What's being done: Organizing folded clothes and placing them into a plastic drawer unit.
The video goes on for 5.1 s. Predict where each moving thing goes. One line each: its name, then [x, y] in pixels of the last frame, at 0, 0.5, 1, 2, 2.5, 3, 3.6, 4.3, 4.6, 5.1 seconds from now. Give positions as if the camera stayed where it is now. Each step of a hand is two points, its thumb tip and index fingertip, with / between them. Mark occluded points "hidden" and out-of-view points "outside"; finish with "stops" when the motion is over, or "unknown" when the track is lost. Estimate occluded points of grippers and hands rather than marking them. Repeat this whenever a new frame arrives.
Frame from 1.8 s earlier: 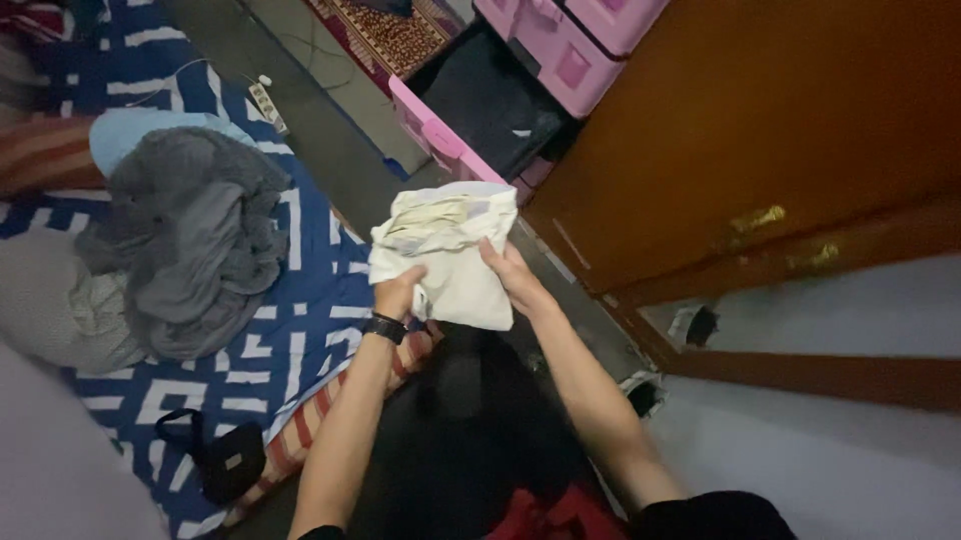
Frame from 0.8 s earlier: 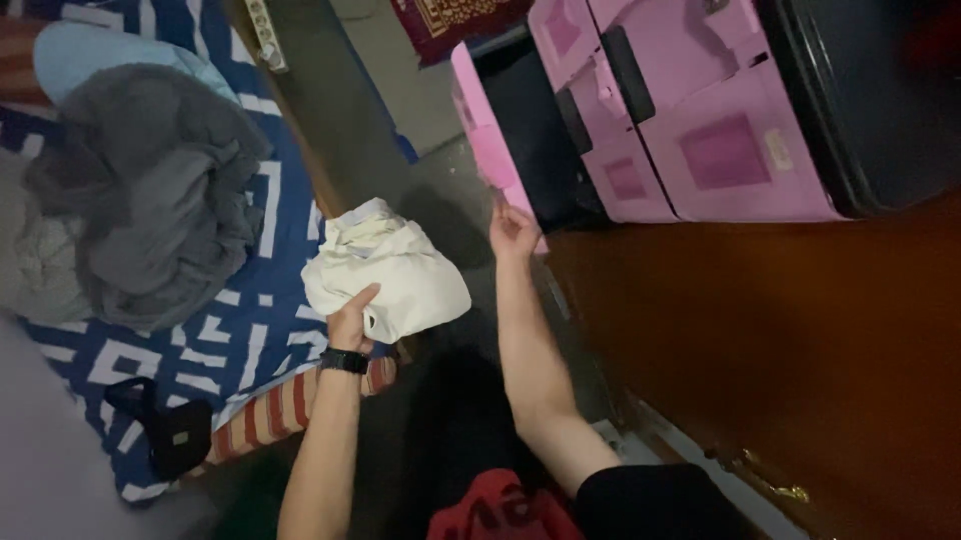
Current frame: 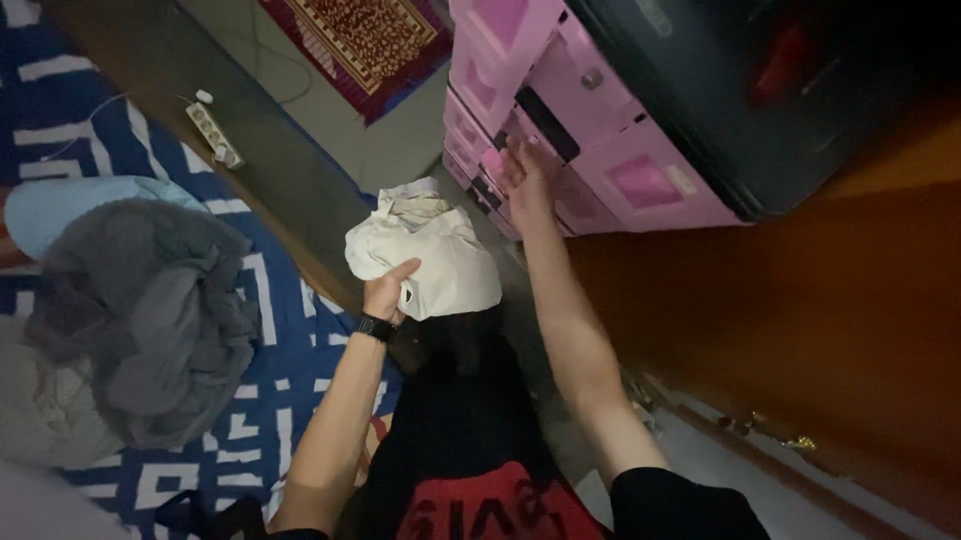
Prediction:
folded cream garment: [423, 255] [412, 249] [291, 272] [292, 247] [407, 204] [430, 122] [428, 128] [465, 134] [467, 145] [467, 157]
pink plastic drawer: [512, 138] [546, 155] [456, 184] [408, 149] [408, 149] [408, 149] [408, 149] [408, 149] [436, 161] [440, 188]
left hand: [416, 263]/[403, 239] [404, 261]/[391, 239] [293, 288]/[282, 272] [254, 266]/[260, 224] [362, 198]/[353, 161] [383, 136]/[329, 70] [377, 148]/[376, 129] [411, 229]/[409, 183] [412, 235]/[369, 188] [413, 235]/[372, 195]
right hand: [525, 143]/[520, 135] [557, 153]/[542, 154] [395, 230]/[383, 229] [388, 215]/[337, 204] [451, 220]/[473, 182] [462, 175]/[479, 167] [451, 189]/[503, 168] [424, 186]/[436, 150] [398, 257]/[392, 214] [421, 192]/[412, 161]

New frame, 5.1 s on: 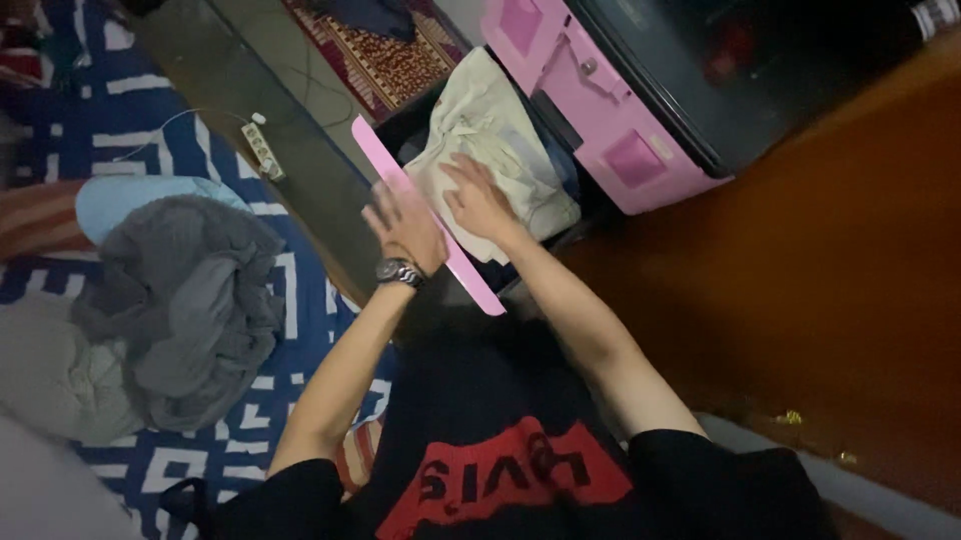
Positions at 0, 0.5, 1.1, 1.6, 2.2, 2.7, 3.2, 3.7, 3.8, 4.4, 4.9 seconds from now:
folded cream garment: [495, 158] [490, 171] [488, 166] [523, 136] hidden hidden hidden hidden hidden hidden hidden
pink plastic drawer: [473, 187] [473, 187] [473, 187] [489, 153] [551, 114] [540, 116] [569, 165] [569, 165] [569, 165] [569, 165] hidden
left hand: [442, 237]/[403, 199] [451, 226]/[443, 183] [451, 216]/[411, 175] [444, 184]/[419, 167] [540, 85]/[537, 88] [574, 84]/[553, 62] [525, 195]/[508, 169] [383, 383]/[366, 363] [358, 395]/[342, 376] [271, 293]/[277, 274] [233, 233]/[253, 209]
right hand: [451, 195]/[442, 164] [460, 152]/[453, 94] [450, 159]/[464, 107] [489, 244]/[464, 210] [572, 171]/[578, 135] [569, 154]/[582, 106] [521, 197]/[516, 177] [361, 361]/[355, 356] [338, 380]/[332, 375] [268, 307]/[263, 306] [265, 244]/[260, 247]

